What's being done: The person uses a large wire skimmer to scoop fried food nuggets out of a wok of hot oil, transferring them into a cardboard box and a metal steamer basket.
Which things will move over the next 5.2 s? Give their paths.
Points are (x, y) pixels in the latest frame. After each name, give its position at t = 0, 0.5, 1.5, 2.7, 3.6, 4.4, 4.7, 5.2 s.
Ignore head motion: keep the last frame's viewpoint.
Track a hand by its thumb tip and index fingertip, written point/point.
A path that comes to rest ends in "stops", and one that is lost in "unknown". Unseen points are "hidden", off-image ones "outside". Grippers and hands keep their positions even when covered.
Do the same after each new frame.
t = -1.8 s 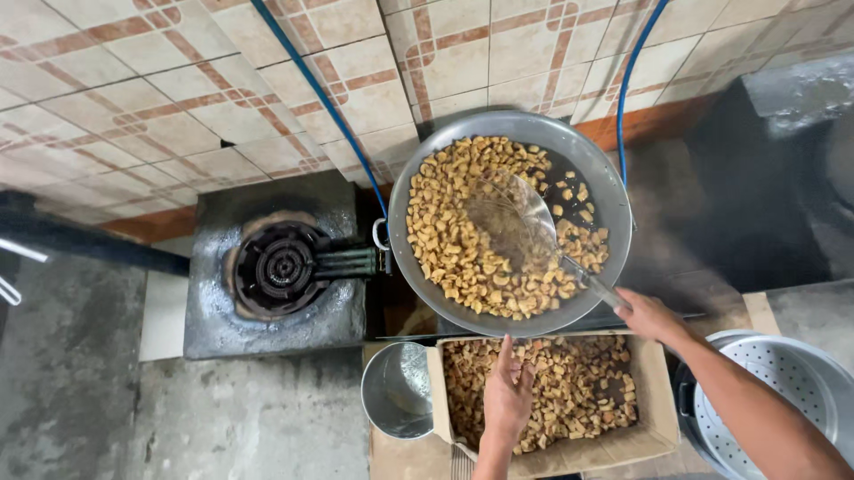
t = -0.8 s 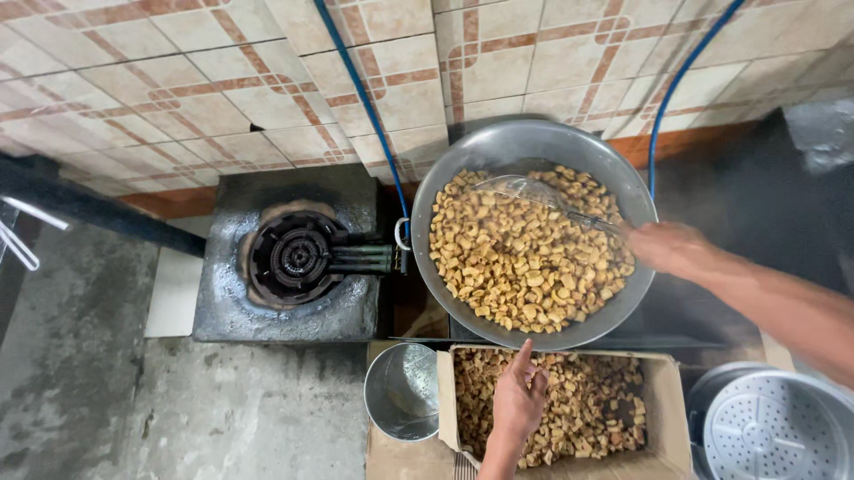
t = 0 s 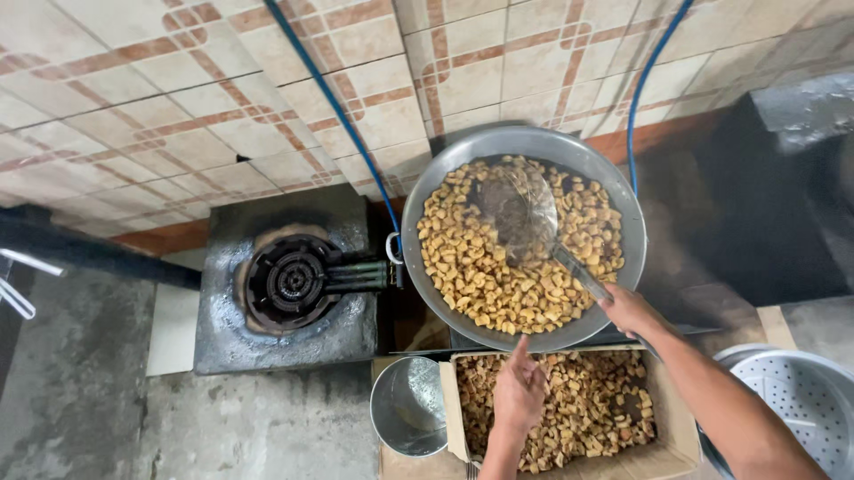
large wire skimmer: (544, 240) (625, 223) (621, 265) (532, 302) (536, 306) (531, 356) (534, 345) (525, 352)
left hand: (542, 369)/(524, 335) (511, 350)/(496, 319) (515, 362)/(502, 327) (537, 398)/(531, 369) (546, 380)/(549, 387) (554, 416)/(553, 426) (549, 402)/(551, 413) (542, 409)/(547, 424)
right hand: (604, 298)/(603, 283) (644, 341)/(656, 316) (639, 382)/(657, 353) (539, 388)/(541, 394) (538, 417)/(537, 427) (539, 468)/(547, 462) (534, 463)/(543, 455) (531, 463)/(542, 455)

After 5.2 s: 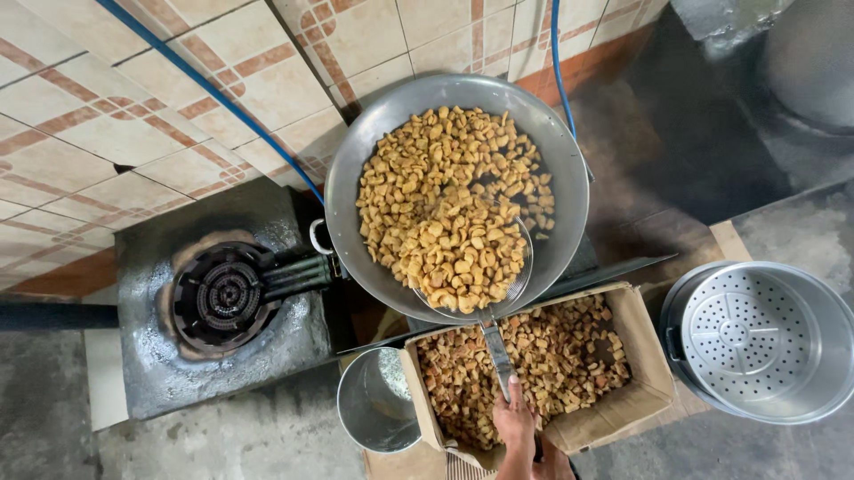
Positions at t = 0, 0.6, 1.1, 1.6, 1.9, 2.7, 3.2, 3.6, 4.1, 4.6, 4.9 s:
left hand: (512, 376)/(521, 390) (507, 369)/(516, 380) (508, 369)/(515, 375) (513, 364)/(523, 380) (513, 370)/(524, 389) (526, 384)/(533, 398) (526, 375)/(534, 387) (524, 379)/(535, 393) stops
right hand: (511, 435)/(522, 423) (511, 436)/(522, 425) (509, 434)/(523, 417) (514, 437)/(526, 430) (516, 443)/(524, 442) (523, 449)/(537, 434) (527, 447)/(536, 437) (527, 447)/(537, 442) (529, 447)/(536, 444) (528, 461)/(538, 456) (525, 458)/(539, 444)

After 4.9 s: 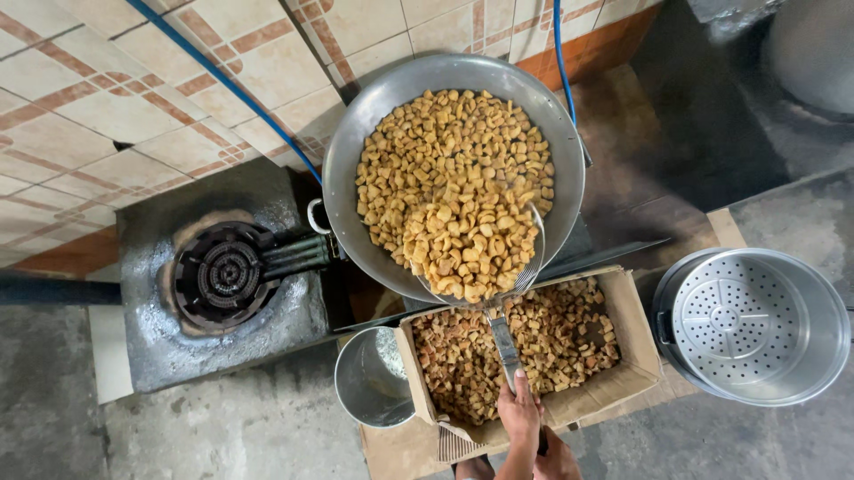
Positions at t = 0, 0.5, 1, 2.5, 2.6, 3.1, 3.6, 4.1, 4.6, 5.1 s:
large wire skimmer: (494, 311) (491, 311) (487, 313) (486, 308) (486, 316) (488, 315) (488, 318) (486, 318) (480, 315) (514, 314)
left hand: (517, 370)/(528, 383) (513, 368)/(522, 380) (510, 370)/(520, 380) (511, 367)/(521, 380) (510, 367)/(520, 379) (511, 371)/(519, 381) (512, 374)/(522, 385) (511, 373)/(520, 387) (499, 373)/(508, 386) (523, 383)/(526, 401)
right hand: (516, 439)/(530, 426) (509, 435)/(525, 418) (510, 436)/(524, 422) (511, 438)/(526, 424) (511, 438)/(526, 424) (512, 440)/(525, 426) (512, 443)/(526, 424) (513, 448)/(522, 424) (494, 448)/(502, 421) (498, 450)/(506, 430)

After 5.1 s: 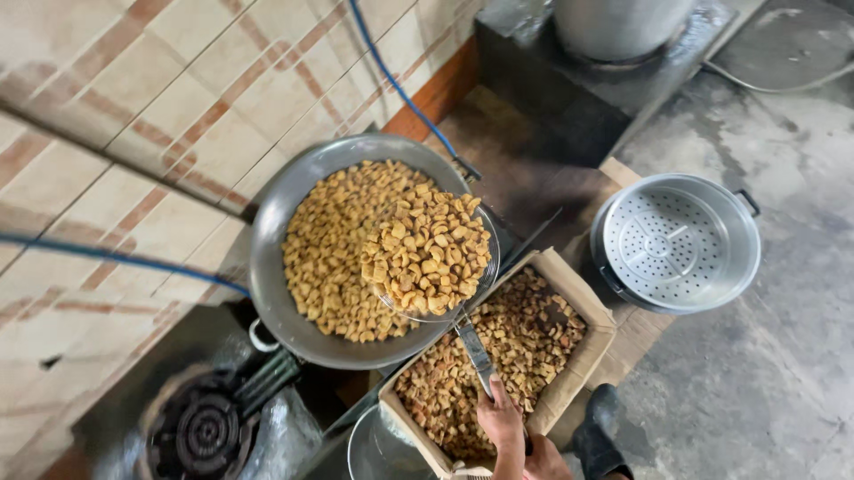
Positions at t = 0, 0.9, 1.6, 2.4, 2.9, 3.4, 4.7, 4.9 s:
large wire skimmer: (459, 320) (616, 299) (713, 310) (698, 297) (706, 289) (710, 286) (563, 224) (492, 229)
left hand: (492, 374)/(505, 389) (628, 374)/(628, 408) (716, 372)/(712, 396) (683, 331)/(687, 353) (689, 323)/(700, 348) (695, 325)/(706, 348) (603, 303)/(612, 313) (536, 293)/(546, 305)
right hand: (502, 446)/(505, 425) (595, 438)/(608, 416) (671, 425)/(678, 412) (666, 382)/(675, 385) (687, 379)/(700, 374) (692, 380)/(709, 375) (610, 374)/(614, 372) (567, 357)/(572, 354)

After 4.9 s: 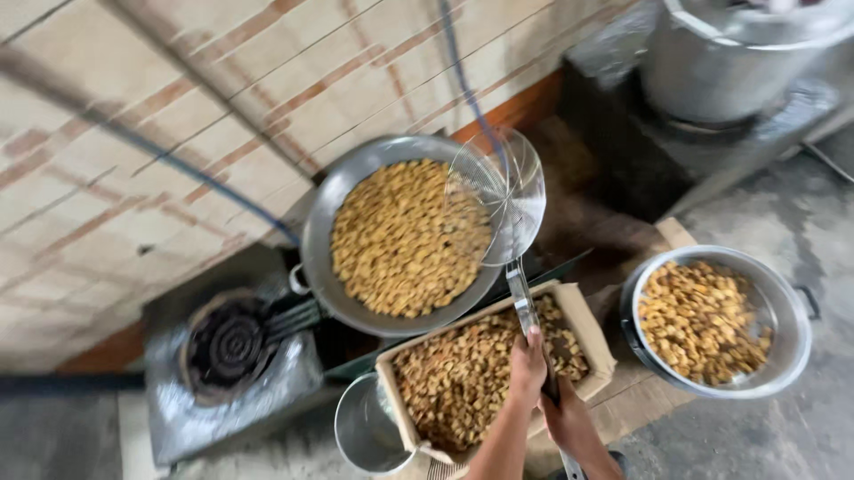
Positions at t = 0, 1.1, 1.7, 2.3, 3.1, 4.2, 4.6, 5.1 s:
large wire skimmer: (514, 260) (474, 246) (448, 264) (449, 193) (440, 228) (436, 304) (423, 280) (428, 283)
left hand: (535, 331)/(543, 346) (433, 293)/(427, 282) (409, 308)/(406, 299) (408, 300)/(406, 292) (409, 291)/(407, 285) (422, 310)/(423, 306) (450, 323)/(448, 328) (458, 338)/(464, 339)
right hand: (543, 400)/(550, 399) (526, 322)/(534, 315) (529, 350)/(534, 341) (527, 244)/(534, 242) (558, 247)/(557, 230) (472, 374)/(472, 380) (452, 351)/(450, 357) (463, 378)/(466, 380)

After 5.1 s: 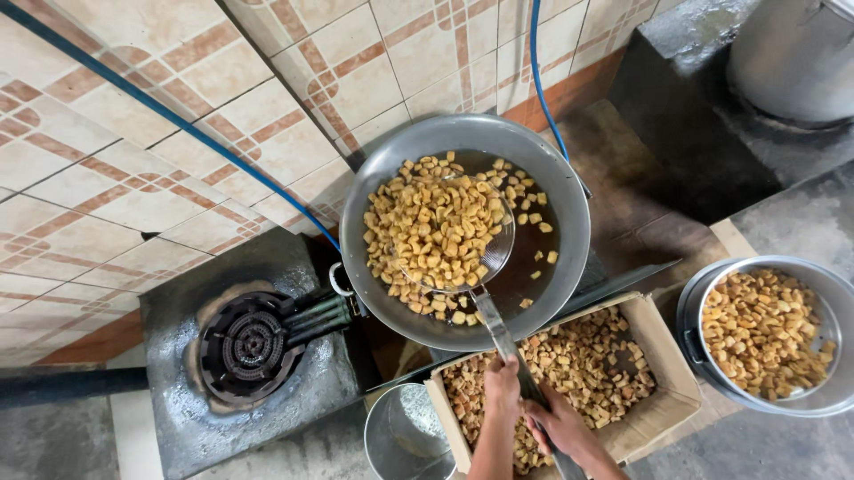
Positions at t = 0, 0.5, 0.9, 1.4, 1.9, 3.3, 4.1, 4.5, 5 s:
large wire skimmer: (478, 291) (495, 336) (506, 351) (510, 352) (512, 357) (514, 341) (513, 346) (512, 348) (507, 350)
left hand: (511, 354)/(515, 355) (527, 391)/(537, 405) (538, 402)/(548, 417) (543, 403)/(553, 422) (544, 408)/(552, 416) (538, 394)/(550, 405) (535, 393)/(548, 403) (535, 395)/(548, 406) (530, 399)/(543, 411)
right hand: (527, 405)/(529, 406) (548, 468)/(543, 445) (556, 461)/(553, 445) (559, 464)/(558, 453) (557, 474)/(556, 465) (560, 467)/(567, 476) (553, 467)/(559, 477) (557, 466)/(564, 472) (554, 468)/(558, 476)

